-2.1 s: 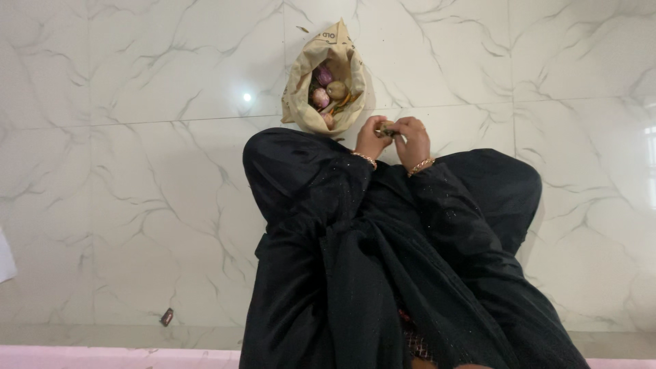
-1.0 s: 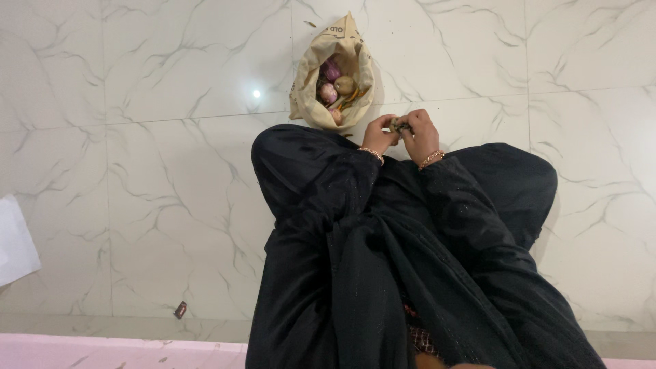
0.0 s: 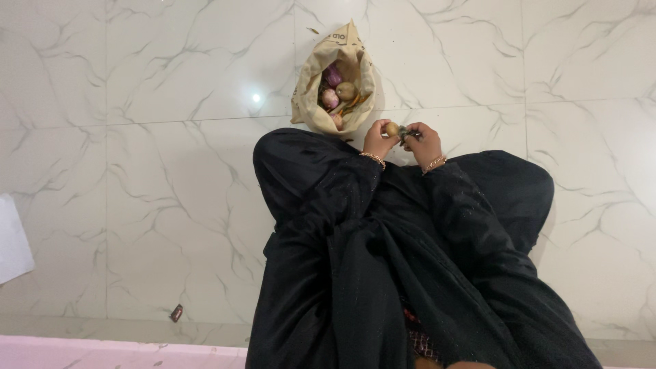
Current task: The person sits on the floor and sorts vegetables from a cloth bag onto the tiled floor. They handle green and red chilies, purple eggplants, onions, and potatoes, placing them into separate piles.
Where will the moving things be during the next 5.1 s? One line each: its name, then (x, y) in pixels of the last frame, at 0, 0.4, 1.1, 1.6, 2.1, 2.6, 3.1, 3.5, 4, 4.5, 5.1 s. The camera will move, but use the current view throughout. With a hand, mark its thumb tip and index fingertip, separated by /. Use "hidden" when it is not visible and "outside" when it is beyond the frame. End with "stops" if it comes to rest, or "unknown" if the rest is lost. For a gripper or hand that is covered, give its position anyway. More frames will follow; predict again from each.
small light brown potato: (392, 129) (404, 133) (399, 134) (399, 130) (394, 123) (393, 122) (397, 125) (410, 131) (405, 129) (408, 122) (457, 95)
dark green scrub pad: (405, 133) (414, 128) (405, 138) (405, 137) (404, 127) (405, 126) (411, 131) (417, 136) (414, 137) (419, 121) (468, 94)
left hand: (400, 137)/(393, 121) (406, 145)/(406, 126) (402, 145)/(405, 133) (403, 140)/(403, 125) (400, 132)/(399, 119) (400, 129)/(396, 116) (405, 134)/(402, 118) (408, 141)/(410, 121) (402, 139)/(406, 118) (400, 136)/(405, 113) (359, 97)/(357, 82)
right hand: (407, 136)/(407, 129) (414, 132)/(414, 126) (406, 139)/(404, 132) (406, 139)/(404, 132) (409, 132)/(406, 124) (405, 132)/(406, 125) (407, 128)/(410, 128) (419, 120)/(414, 123) (412, 121)/(410, 123) (401, 126)/(416, 117) (447, 97)/(467, 90)

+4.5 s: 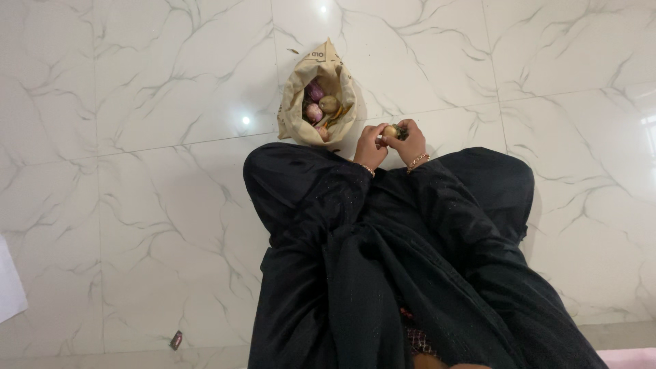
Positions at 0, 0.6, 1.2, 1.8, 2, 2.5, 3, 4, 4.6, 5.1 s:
small light brown potato: (391, 132) (434, 104) (458, 107) stops
larger brown potato: (328, 105) hidden hidden (352, 101) (370, 135) (381, 140) (376, 138) (375, 138) (385, 149) (386, 147)
dark green scrub pad: (402, 130) (444, 103) (475, 101) (441, 113) (414, 133) (392, 142) (389, 146) (386, 146) (391, 139) (394, 137)
left hand: (384, 146)/(387, 124) (343, 112)/(340, 98) (335, 118)/(329, 101) (355, 110)/(348, 94) (372, 137)/(365, 129) (384, 155)/(378, 128) (381, 152)/(376, 129) (382, 149)/(378, 133) (387, 158)/(383, 139) (389, 157)/(385, 139)
right hand: (385, 137)/(398, 127) (426, 106)/(443, 99) (467, 100)/(472, 97) (439, 115)/(441, 111) (411, 138)/(415, 127) (393, 144)/(391, 136) (390, 147)/(388, 138) (389, 146)/(387, 138) (392, 140)/(390, 133) (395, 140)/(394, 130)

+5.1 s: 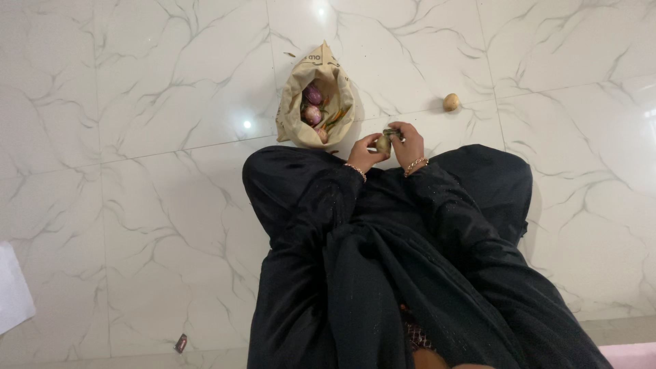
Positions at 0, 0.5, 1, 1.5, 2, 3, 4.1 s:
left hand: (386, 154)/(382, 136) (382, 150)/(378, 135) (380, 145)/(374, 131) (379, 142)/(375, 134) (382, 145)/(380, 139) (383, 147)/(380, 138) (378, 144)/(372, 133)

